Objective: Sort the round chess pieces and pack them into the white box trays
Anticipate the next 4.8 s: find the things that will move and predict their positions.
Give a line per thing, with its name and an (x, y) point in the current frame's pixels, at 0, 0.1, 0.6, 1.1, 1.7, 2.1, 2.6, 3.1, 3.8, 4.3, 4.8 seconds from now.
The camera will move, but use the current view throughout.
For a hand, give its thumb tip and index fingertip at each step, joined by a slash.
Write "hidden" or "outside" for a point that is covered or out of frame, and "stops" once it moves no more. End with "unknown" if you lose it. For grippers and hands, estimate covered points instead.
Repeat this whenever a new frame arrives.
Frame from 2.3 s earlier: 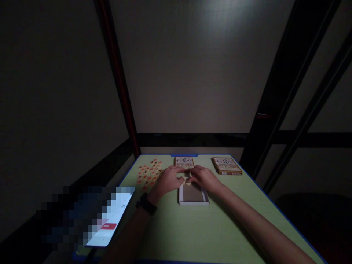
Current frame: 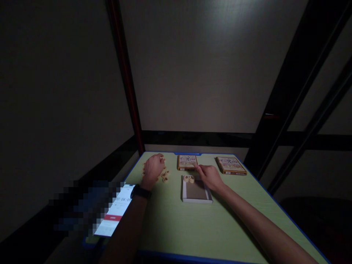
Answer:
left hand: (160, 160)/(162, 158) (158, 157)/(160, 154) (159, 165)/(163, 164) (164, 170)/(165, 168) (165, 169)/(165, 168) (164, 167)/(165, 167) (164, 168)/(167, 169) (164, 169)/(168, 169) (165, 167)/(168, 166) (163, 179)/(168, 181) (165, 180)/(170, 180)

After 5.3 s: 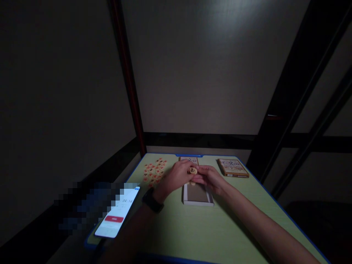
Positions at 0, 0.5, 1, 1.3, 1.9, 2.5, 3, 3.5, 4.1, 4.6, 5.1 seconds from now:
round wooden chess piece: (193, 171) (196, 176) (195, 172) (195, 171) (191, 172) hidden hidden hidden (195, 174) (192, 181) (188, 186)
left hand: (193, 173)/(197, 170) (187, 175)/(191, 171) (188, 176)/(190, 172) (189, 179)/(190, 173) (193, 180)/(188, 170) (190, 174)/(188, 170) (178, 172)/(182, 171) (183, 178)/(189, 175) (189, 191)/(192, 181) (189, 190)/(193, 180) (182, 183)/(188, 177)
right hand: (194, 170)/(192, 170) (195, 173)/(193, 173) (193, 177)/(193, 171) (192, 177)/(192, 171) (191, 174)/(189, 171) (191, 177)/(186, 175) (190, 185)/(187, 185) (188, 191)/(185, 188) (195, 178)/(191, 174) (196, 184)/(189, 181) (192, 190)/(185, 187)

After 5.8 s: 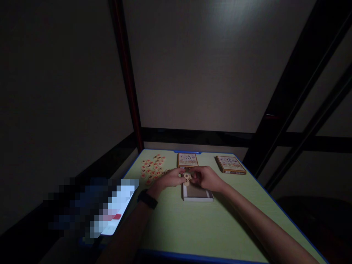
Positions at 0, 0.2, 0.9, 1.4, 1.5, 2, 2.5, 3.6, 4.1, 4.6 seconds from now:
left hand: (184, 180)/(188, 174) (187, 184)/(188, 172) (188, 184)/(190, 175) (189, 185)/(190, 175) (189, 185)/(190, 175) (183, 171)/(182, 161) (155, 157)/(159, 158) (158, 161)/(162, 160) (160, 161)/(161, 160) (163, 159)/(163, 157)
right hand: (194, 182)/(187, 175) (198, 178)/(191, 172) (198, 181)/(189, 174) (199, 181)/(189, 174) (198, 182)/(189, 174) (198, 181)/(189, 173) (200, 172)/(194, 169) stops

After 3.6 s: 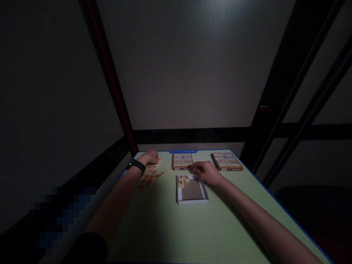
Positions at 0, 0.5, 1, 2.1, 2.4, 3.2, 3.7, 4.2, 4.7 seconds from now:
round wooden chess piece: hidden hidden hidden (190, 164) (193, 165) (192, 171) (189, 171) (190, 170) (187, 172)
round wooden chess piece: hidden hidden hidden hidden (183, 165) (183, 171) (186, 172) (186, 172) hidden
left hand: (153, 163)/(157, 162) (155, 163)/(157, 162) (158, 161)/(158, 159) (190, 167)/(193, 162) (184, 166)/(186, 163) (189, 177)/(185, 168) (185, 173)/(190, 168) stops
right hand: (196, 170)/(190, 169) (195, 171)/(189, 170) (195, 171)/(189, 170) (193, 164)/(190, 159) (195, 165)/(192, 162) (186, 179)/(188, 173) (185, 175)/(186, 171) (181, 177)/(186, 169) (182, 178)/(183, 169)

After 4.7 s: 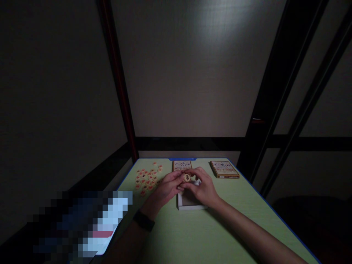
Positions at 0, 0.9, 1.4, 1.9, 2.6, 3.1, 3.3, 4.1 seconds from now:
round wooden chess piece: (187, 177) (187, 186) (186, 189) stops
left hand: (186, 178)/(189, 173) (179, 183)/(185, 180) (180, 184)/(186, 180) (180, 185)/(186, 180) (178, 184)/(184, 177) (157, 171)/(160, 173) (154, 169)/(156, 172) (136, 183)/(140, 179)
right hand: (182, 183)/(184, 174) (192, 195)/(187, 196) (189, 192)/(185, 190) (188, 195)/(185, 189) (188, 194)/(183, 186) (192, 172)/(191, 177) (192, 173)/(192, 178) (190, 178)/(190, 182)

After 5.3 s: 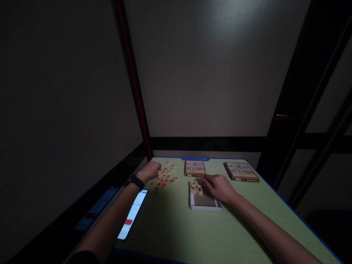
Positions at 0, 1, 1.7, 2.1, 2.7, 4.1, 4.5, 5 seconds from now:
round wooden chess piece: hidden (199, 181) (202, 177) (201, 176) (198, 181) (194, 195) (199, 188) (195, 196)
left hand: (155, 173)/(159, 172) (198, 184)/(202, 178) (199, 182)/(196, 176) (196, 175)/(196, 175) (200, 179)/(197, 176) (188, 183)/(193, 181) stops
right hand: (203, 179)/(205, 185) (199, 177)/(198, 177) (199, 182)/(198, 175) (200, 178)/(197, 174) (197, 183)/(193, 177) (197, 201)/(191, 196) (196, 196)/(195, 189) (196, 203)/(189, 194)

